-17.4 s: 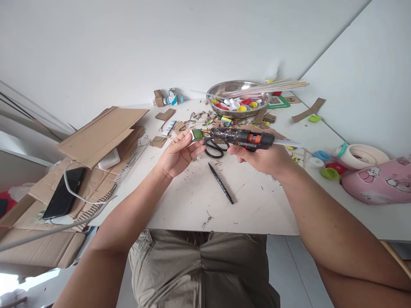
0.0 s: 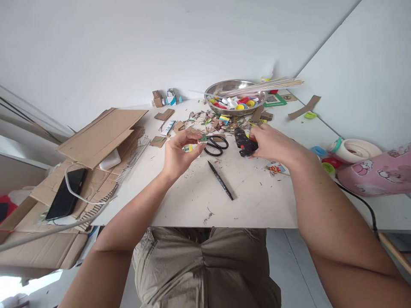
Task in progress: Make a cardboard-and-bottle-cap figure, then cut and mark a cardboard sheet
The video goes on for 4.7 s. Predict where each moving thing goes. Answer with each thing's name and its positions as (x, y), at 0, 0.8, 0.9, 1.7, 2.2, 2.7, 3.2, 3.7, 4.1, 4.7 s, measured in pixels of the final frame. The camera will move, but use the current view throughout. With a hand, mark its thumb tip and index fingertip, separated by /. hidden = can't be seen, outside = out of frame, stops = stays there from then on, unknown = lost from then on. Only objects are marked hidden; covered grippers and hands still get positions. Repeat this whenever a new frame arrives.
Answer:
black hot glue gun: (245, 143) (240, 146) (240, 147) (253, 152) (267, 156) stops
small green and white cardboard piece: (202, 140) (202, 137) (203, 138) (214, 150) (216, 152) stops
left hand: (211, 144)/(199, 141) (201, 135)/(192, 137) (202, 136)/(193, 137) (216, 150)/(203, 147) (217, 151)/(206, 146) (216, 149)/(207, 149) (219, 150)/(210, 149) (221, 153)/(210, 147) (220, 153)/(210, 147) (227, 156)/(204, 146)
right hand: (250, 155)/(245, 145) (239, 156)/(239, 147) (238, 157)/(239, 148) (211, 154)/(205, 145) (211, 156)/(205, 148) (210, 155)/(203, 147) (213, 155)/(208, 149) (215, 155)/(209, 150) (215, 154)/(210, 151) (211, 154)/(208, 151)

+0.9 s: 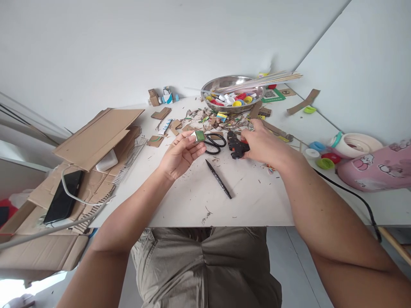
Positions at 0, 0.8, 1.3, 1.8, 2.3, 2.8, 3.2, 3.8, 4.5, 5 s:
black hot glue gun: (238, 145) (251, 149) (264, 154) stops
small green and white cardboard piece: (199, 136) (211, 149) (213, 150) (213, 149) (214, 150) (214, 151) (215, 151) (214, 150) (212, 150) (203, 144)
left hand: (198, 134)/(190, 135) (212, 148)/(199, 146) (214, 150)/(203, 145) (212, 147)/(203, 148) (215, 148)/(207, 147) (217, 152)/(207, 146) (216, 152)/(206, 145) (223, 155)/(201, 145) (223, 156)/(193, 143) (204, 152)/(195, 141)
right hand: (236, 154)/(237, 145) (208, 153)/(201, 143) (208, 155)/(202, 146) (208, 154)/(200, 145) (210, 153)/(205, 148) (212, 153)/(205, 149) (212, 153)/(206, 149) (207, 153)/(204, 150) (204, 151)/(200, 149) (211, 143)/(209, 143)

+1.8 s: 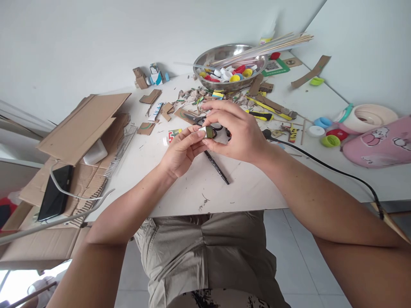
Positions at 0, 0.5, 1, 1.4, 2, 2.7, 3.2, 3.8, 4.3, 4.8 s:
small green and white cardboard piece: (207, 133) (208, 134) (208, 135) (209, 135) (208, 133) (206, 134) (196, 128) (197, 134) (198, 129) (195, 126)
left hand: (206, 131)/(197, 133) (210, 131)/(201, 131) (211, 135)/(201, 129) (211, 135)/(200, 129) (217, 138)/(193, 129) (218, 139)/(185, 127) (198, 137)/(187, 125) (196, 139)/(194, 127) (202, 136)/(188, 124) (205, 131)/(180, 120)
right hand: (202, 138)/(194, 130) (205, 138)/(198, 132) (206, 138)/(199, 133) (206, 137)/(200, 133) (201, 137)/(197, 134) (198, 136)/(193, 133) (205, 126)/(203, 127) (196, 135)/(196, 139) (195, 123)/(203, 133) (196, 125)/(200, 132)

